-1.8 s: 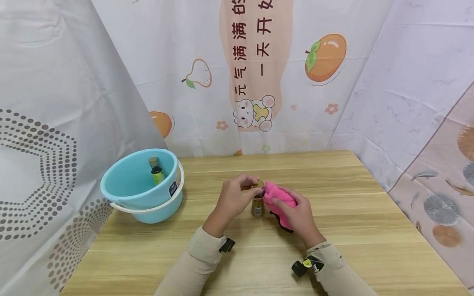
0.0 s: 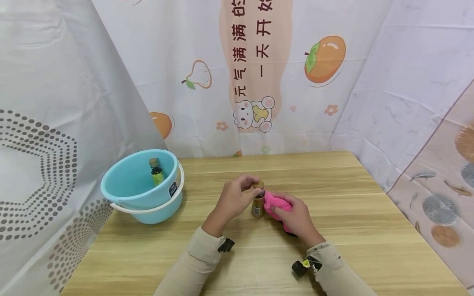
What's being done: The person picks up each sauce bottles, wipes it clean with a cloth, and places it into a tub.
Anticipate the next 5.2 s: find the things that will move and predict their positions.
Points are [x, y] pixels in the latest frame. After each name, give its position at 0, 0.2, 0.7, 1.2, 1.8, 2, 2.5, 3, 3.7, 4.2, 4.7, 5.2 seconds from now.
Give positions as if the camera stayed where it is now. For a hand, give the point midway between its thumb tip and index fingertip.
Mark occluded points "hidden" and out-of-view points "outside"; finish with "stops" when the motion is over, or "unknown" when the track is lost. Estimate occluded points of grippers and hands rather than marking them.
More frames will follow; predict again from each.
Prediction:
right hand: [271, 204] [271, 204] [270, 202] [273, 195] [275, 194] [273, 195] [270, 201] [269, 205] [267, 204] [269, 200] [277, 193] [272, 194]

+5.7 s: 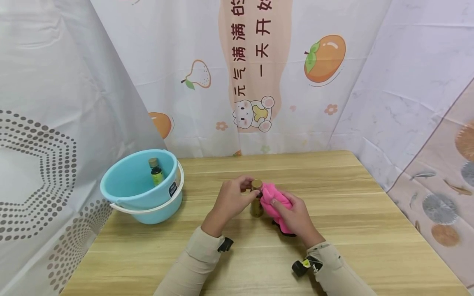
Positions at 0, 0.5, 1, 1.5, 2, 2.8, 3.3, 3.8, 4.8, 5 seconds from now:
right hand: [271, 197] [269, 202] [269, 206] [270, 206] [271, 202] [275, 193] [270, 199] [269, 204] [270, 200] [272, 197]

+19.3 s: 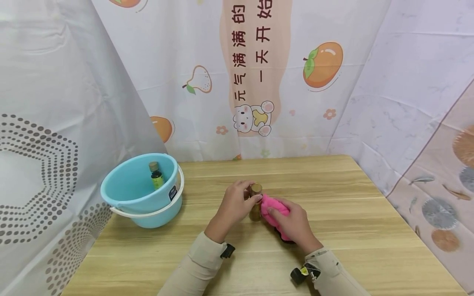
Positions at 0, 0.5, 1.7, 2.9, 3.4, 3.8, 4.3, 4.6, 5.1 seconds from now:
right hand: [269, 206] [270, 201] [270, 203] [269, 207] [270, 201] [274, 197] [272, 199] [271, 202] [270, 207]

